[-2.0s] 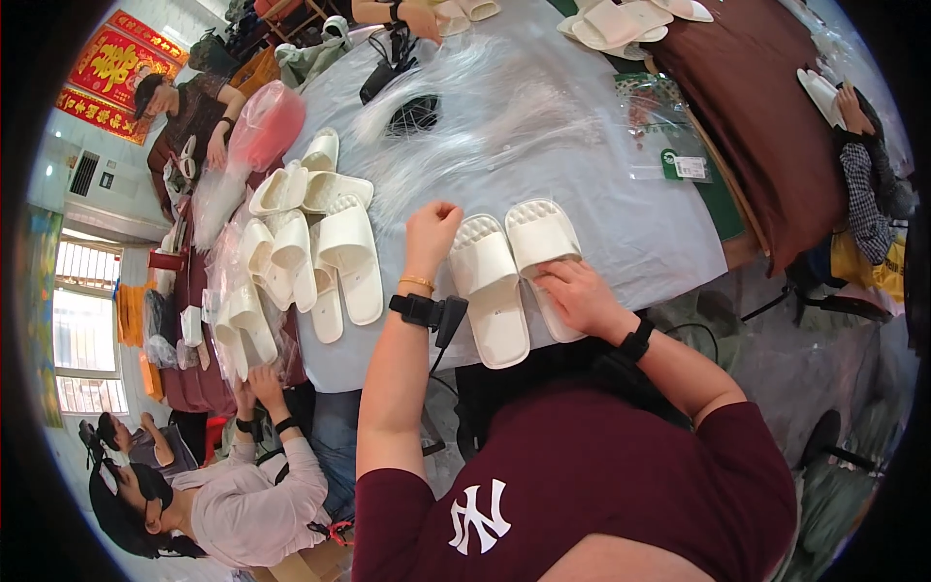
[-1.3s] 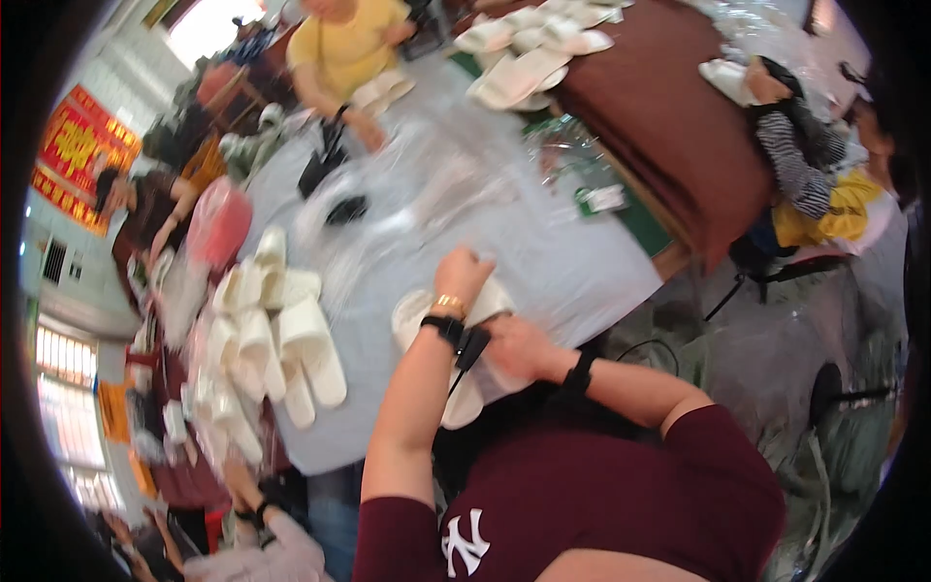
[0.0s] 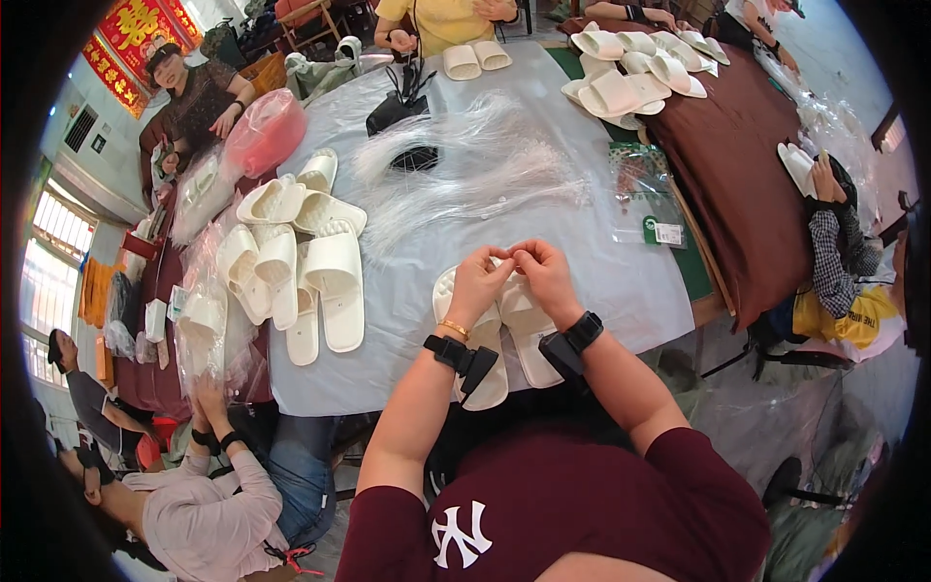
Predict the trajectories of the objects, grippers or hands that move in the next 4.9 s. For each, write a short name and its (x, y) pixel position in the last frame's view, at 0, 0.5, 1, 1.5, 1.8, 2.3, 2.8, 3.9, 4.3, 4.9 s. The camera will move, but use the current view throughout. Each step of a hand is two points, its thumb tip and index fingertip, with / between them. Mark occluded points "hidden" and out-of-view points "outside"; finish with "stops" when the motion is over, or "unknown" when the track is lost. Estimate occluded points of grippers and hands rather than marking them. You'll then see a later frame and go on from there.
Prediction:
left hand: (507, 260)/(504, 260) (482, 265)/(491, 262) (485, 269)/(478, 227) (496, 271)/(476, 225) (497, 271)/(495, 260) (494, 269)/(493, 266) (495, 269)/(494, 266) (496, 271)/(495, 268) (489, 271)/(489, 268) (485, 316)/(475, 315)
right hand: (517, 255)/(510, 253) (520, 254)/(511, 248) (511, 260)/(506, 253) (509, 265)/(505, 261) (512, 262)/(509, 260) (512, 262)/(508, 257) (514, 261)/(506, 257) (510, 265)/(508, 261) (504, 269)/(503, 266) (647, 221)/(649, 194)

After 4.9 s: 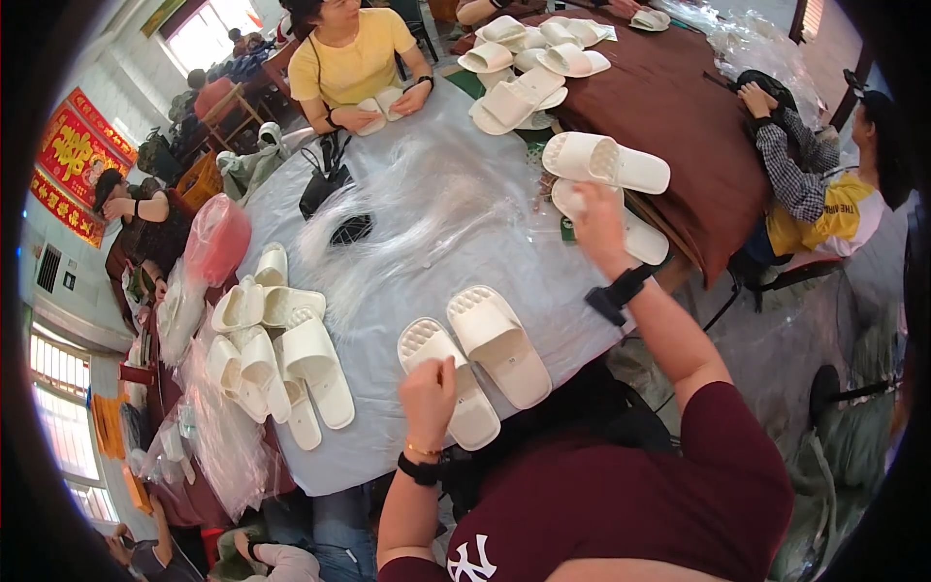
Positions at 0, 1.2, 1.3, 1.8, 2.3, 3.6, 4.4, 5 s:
white slipper: (449, 383) (220, 367) (238, 320) (238, 320) (238, 320) (238, 320) (238, 320) hidden
white slipper: (499, 346) (256, 324) (265, 317) (265, 317) (265, 317) (265, 317) (265, 317) hidden
white slipper: (611, 223) (612, 212) (591, 256) (497, 330) (494, 339) (491, 341) (454, 377) (456, 375)
white slipper: (605, 162) (597, 162) (567, 211) (492, 266) (505, 285) (505, 292) (505, 346) (500, 348)
left hand: (449, 361)/(440, 363) (273, 348)/(261, 346) (346, 351)/(327, 338) (443, 372)/(433, 356) (447, 385)/(437, 369) (459, 416)/(451, 397) (430, 381)/(420, 351) (421, 337)/(402, 319)
right hand: (579, 215)/(572, 189) (623, 189)/(628, 166) (596, 231)/(598, 207) (516, 289)/(514, 261) (507, 314)/(507, 290) (533, 276)/(531, 260) (535, 313)/(537, 309) (485, 266)/(475, 258)

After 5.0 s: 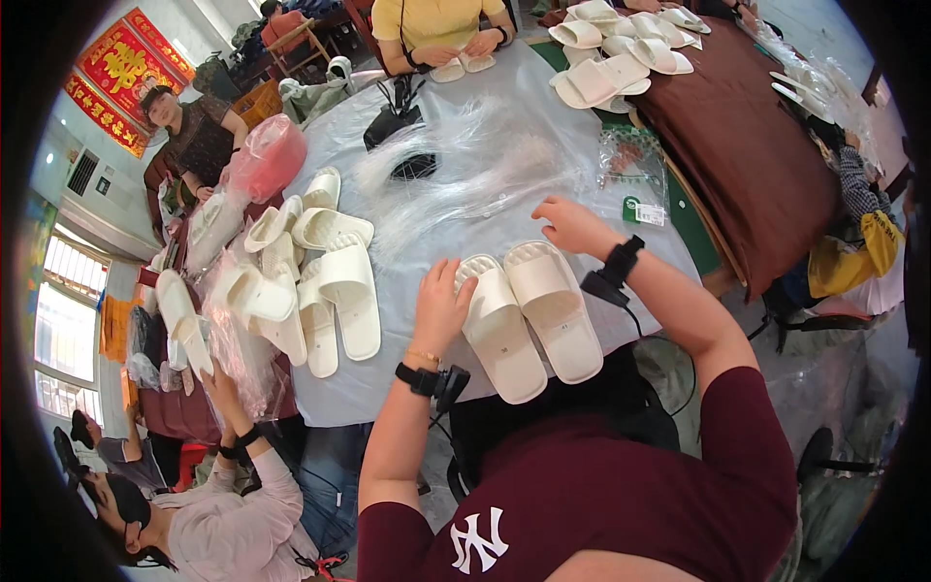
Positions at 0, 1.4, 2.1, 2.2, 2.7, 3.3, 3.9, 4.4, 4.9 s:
thin clear plastic tie: hidden hidden hidden (546, 291) (538, 378) (540, 402) hidden hidden hidden
left hand: (471, 282)/(455, 261) (480, 246)/(462, 210) (486, 268)/(482, 235) (511, 307)/(511, 282) (501, 365)/(511, 369) (496, 368)/(508, 381) (497, 350)/(504, 371) (452, 324)/(463, 336) (433, 285)/(442, 296)
right hand: (548, 228)/(539, 219) (588, 121)/(585, 124) (601, 260)/(600, 256) (584, 294)/(583, 292) (577, 376)/(575, 373) (584, 385)/(583, 381) (581, 361)/(580, 357) (565, 329)/(553, 320) (563, 247)/(557, 241)

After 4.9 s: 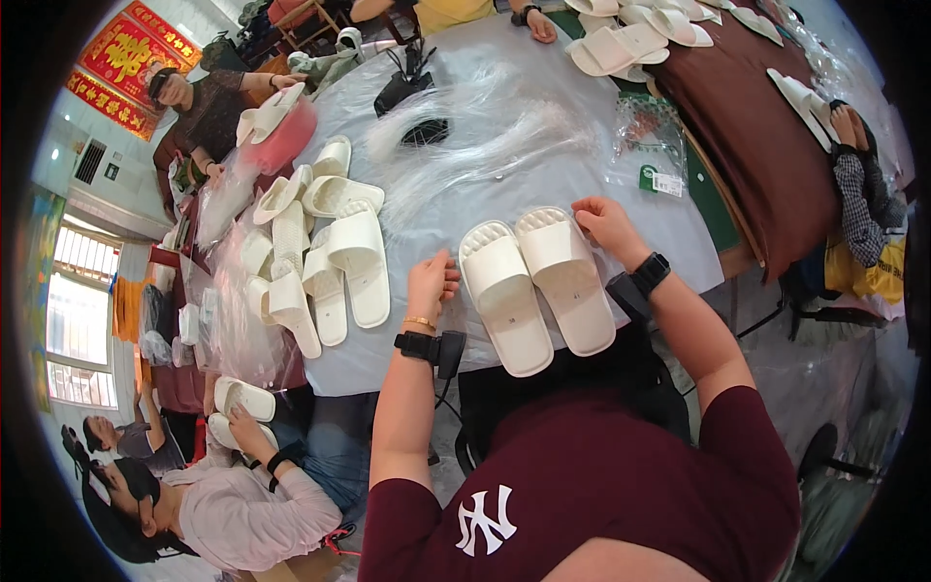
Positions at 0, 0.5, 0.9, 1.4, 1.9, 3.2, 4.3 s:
clear plastic bag with green label: (650, 145) (650, 145) (650, 145) (650, 145) (650, 145) (650, 145) (672, 137)
left hand: (445, 251)/(454, 263) (459, 242)/(458, 249) (492, 213)/(496, 214) (511, 219)/(512, 220) (517, 224)/(517, 222) stops
right hand: (579, 214)/(573, 208) (562, 192)/(557, 186) (541, 200)/(537, 192) (539, 206)/(536, 203) (535, 215)/(534, 210) (524, 231)/(526, 226) (697, 185)/(698, 178)

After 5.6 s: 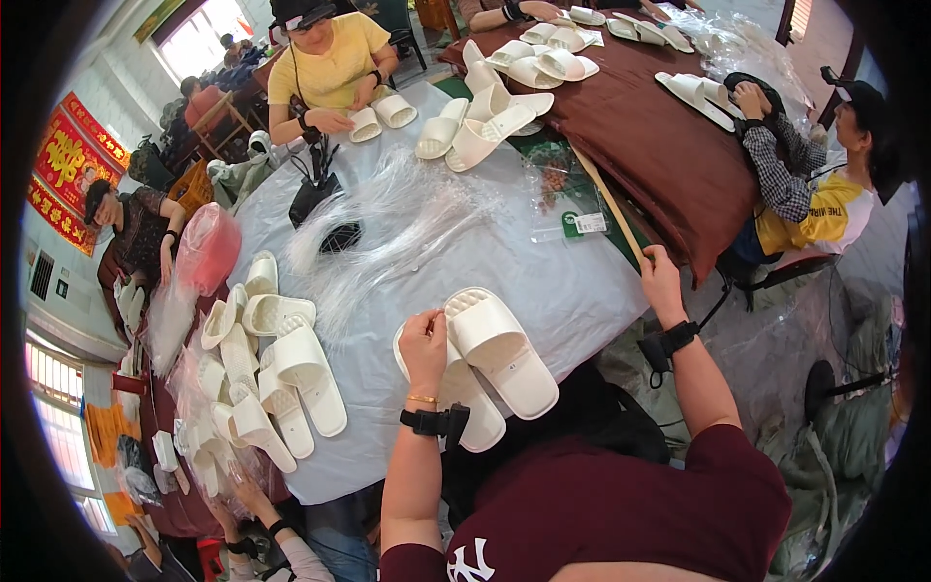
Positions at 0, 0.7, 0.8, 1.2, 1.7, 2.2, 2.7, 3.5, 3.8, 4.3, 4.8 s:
white slipper: (457, 381) (457, 381) (457, 381) (457, 381) (457, 381) (457, 381) (457, 381) (457, 381) (447, 381) (433, 377) (251, 394)
white slipper: (500, 352) (500, 352) (500, 352) (500, 352) (500, 352) (500, 352) (500, 352) (500, 352) (499, 350) (491, 367) (306, 381)
white slipper: (692, 100) (692, 100) (692, 100) (692, 100) (692, 100) (555, 198) (555, 200) (558, 202) (573, 230) (516, 336) (524, 339)
white slipper: hidden (683, 90) (683, 90) (683, 90) (683, 90) (580, 169) (584, 170) (595, 171) (613, 191) (549, 283) (548, 288)
long wooden stick: (610, 205) (591, 195) (593, 197) (584, 246) (577, 195) hidden hidden hidden hidden (597, 220) (597, 220)
right hand: (645, 258)/(647, 251) (615, 258)/(619, 239) (618, 259)/(622, 239) (606, 273)/(603, 257) (620, 244)/(619, 237) (573, 186)/(579, 172) (573, 171)/(579, 170) (585, 179)/(597, 184) (609, 213)/(611, 202) (555, 302)/(557, 294) (556, 299)/(558, 291)

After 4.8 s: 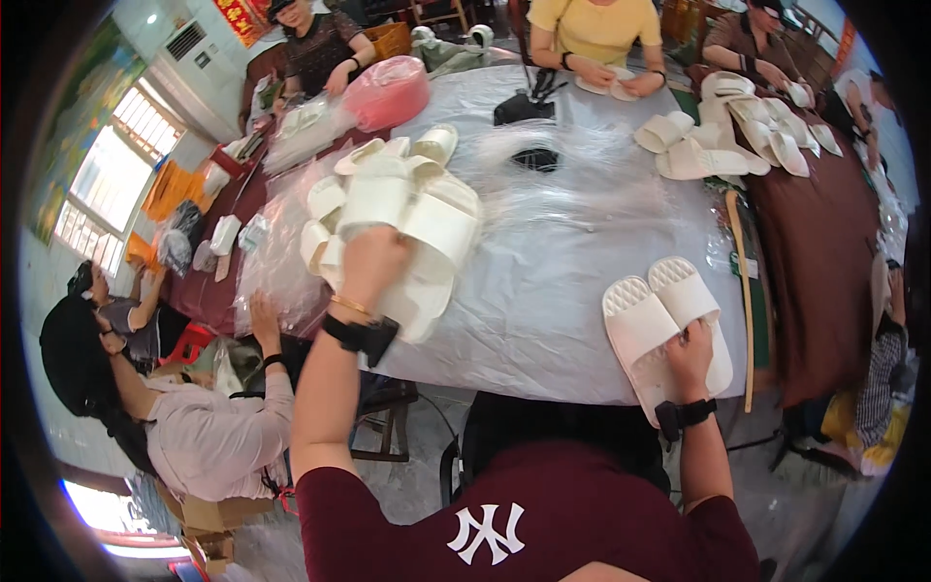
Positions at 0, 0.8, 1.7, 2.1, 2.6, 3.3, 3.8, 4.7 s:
white slipper: (432, 255) (399, 232) stops
white slipper: (644, 348) (551, 332) (558, 335) stops
white slipper: (692, 320) (618, 322) (620, 327) (621, 326) (620, 327) stops
thin clear plastic tie: hidden hidden hidden (530, 195) (536, 202) (544, 213) (585, 245) (565, 235)
left hand: (412, 245)/(394, 249) (555, 324)/(542, 289) (522, 228)/(523, 227) (524, 221)/(524, 221) (520, 217)/(516, 218) (538, 218)/(535, 216) (581, 248)/(579, 247) (537, 233)/(530, 223)
right hand: (677, 334)/(683, 329) (637, 321)/(647, 293) (644, 322)/(643, 291) (646, 321)/(644, 290) (644, 322)/(645, 291) (644, 321)/(647, 291) (591, 252)/(584, 245) (595, 259)/(588, 252)

